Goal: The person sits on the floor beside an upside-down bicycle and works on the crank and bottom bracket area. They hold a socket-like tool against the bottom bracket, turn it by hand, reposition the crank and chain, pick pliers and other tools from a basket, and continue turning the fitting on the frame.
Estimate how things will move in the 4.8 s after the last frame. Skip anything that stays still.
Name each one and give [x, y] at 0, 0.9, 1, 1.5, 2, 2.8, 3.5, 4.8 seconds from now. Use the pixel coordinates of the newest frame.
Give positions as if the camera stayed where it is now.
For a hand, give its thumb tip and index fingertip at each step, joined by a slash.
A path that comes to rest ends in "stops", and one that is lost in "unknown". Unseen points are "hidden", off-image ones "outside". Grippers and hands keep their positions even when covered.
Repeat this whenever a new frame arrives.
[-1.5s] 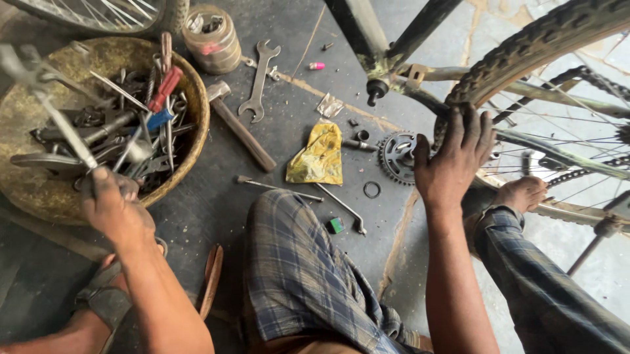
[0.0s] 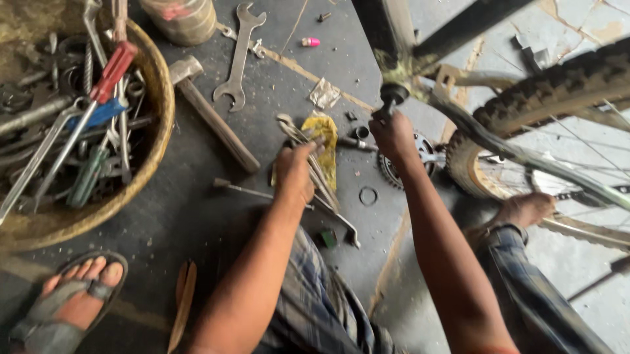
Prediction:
long metal slip-joint pliers: [310, 162] [328, 170] [333, 171] [361, 188] [388, 187] [392, 188] [382, 189] [408, 126]
left hand: [310, 145]/[317, 139] [327, 143]/[332, 138] [333, 146]/[337, 140] [359, 161]/[375, 141] [375, 176]/[376, 180] [375, 171]/[380, 175] [377, 157]/[374, 171] [386, 109]/[392, 100]
right hand: [372, 124]/[374, 116] [380, 128]/[378, 116] [377, 154]/[377, 140] [406, 157]/[408, 141] [380, 187]/[381, 173] [419, 196]/[415, 186] [365, 217]/[367, 206] [400, 148]/[405, 147]

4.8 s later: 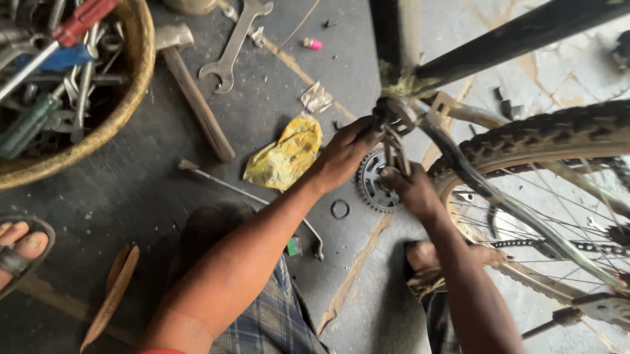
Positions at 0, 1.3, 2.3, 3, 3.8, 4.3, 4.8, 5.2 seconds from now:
long metal slip-joint pliers: [395, 151] [399, 153] hidden [392, 154] [388, 152] [386, 150] [385, 153] [378, 149]
left hand: [379, 131]/[385, 124] [393, 124]/[378, 108] [389, 127]/[383, 108] [388, 125]/[380, 110] [383, 125]/[385, 112] [384, 130]/[384, 114] [384, 131]/[375, 116] [382, 130]/[375, 112]
right hand: [382, 171]/[386, 171] [385, 168]/[382, 170] [361, 157]/[368, 144] [382, 171]/[380, 174] [343, 142]/[360, 121] [366, 157]/[371, 155] [378, 166]/[378, 174] [358, 157]/[354, 150]

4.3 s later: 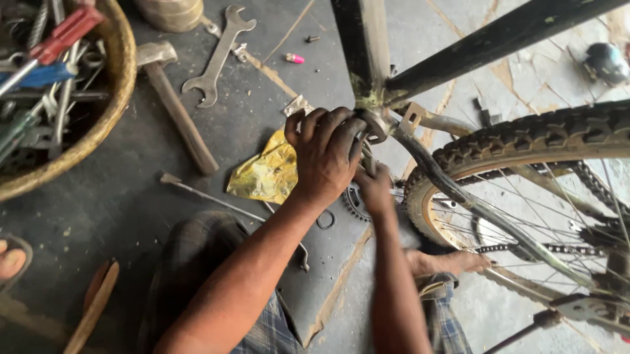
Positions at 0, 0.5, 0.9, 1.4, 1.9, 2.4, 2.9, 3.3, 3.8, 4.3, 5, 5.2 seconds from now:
long metal slip-joint pliers: [367, 157] [367, 160] [359, 156] hidden hidden hidden [370, 166] [364, 160] [351, 154] [376, 177] hidden hidden
round bottom bracket cup with spindle: [370, 125] [368, 124] [365, 125] [361, 127] [365, 126] [366, 128] [370, 131] [366, 130] [361, 131] [370, 141] [374, 134] [371, 133]
left hand: [359, 137]/[357, 122] [359, 138]/[349, 123] [357, 137]/[349, 120] [358, 136]/[353, 119] [359, 141]/[355, 125] [361, 139]/[349, 119] [360, 142]/[354, 123] [362, 138]/[350, 120] [365, 148]/[336, 112] [377, 158]/[376, 151] [375, 153]/[361, 141] [368, 147]/[353, 134]
right hand: [348, 165]/[353, 162] [360, 173]/[360, 181] [340, 165]/[336, 158] [314, 149]/[321, 125] [320, 154]/[325, 138] [340, 158]/[344, 145] [355, 177]/[356, 173] [350, 170]/[357, 167] [327, 156]/[349, 133] [348, 183]/[353, 178] [327, 159]/[330, 149] [314, 153]/[315, 138]

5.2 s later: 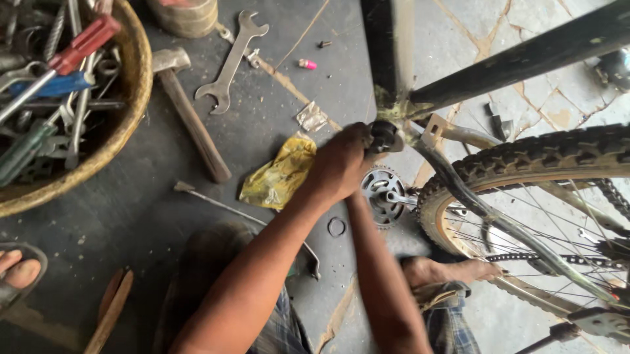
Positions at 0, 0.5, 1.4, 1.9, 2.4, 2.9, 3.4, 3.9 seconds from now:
long metal slip-joint pliers: hidden hidden [398, 180] [365, 163] [330, 145] [366, 165] [401, 185] hidden
round bottom bracket cup with spindle: [384, 137] [381, 138] [397, 143] [390, 147] [384, 150] [392, 152] stops
left hand: [382, 153]/[366, 139] [378, 150]/[363, 133] [405, 165]/[401, 151] [396, 163]/[386, 147] [366, 155]/[358, 139] [391, 166]/[379, 152] [407, 170]/[400, 159] [403, 166]/[395, 152]
right hand: [325, 155]/[325, 141] [317, 148]/[325, 132] [389, 185]/[390, 180] [356, 171]/[364, 156] [316, 158]/[328, 141] [349, 178]/[362, 162] [384, 195]/[393, 182] [367, 182]/[376, 165]

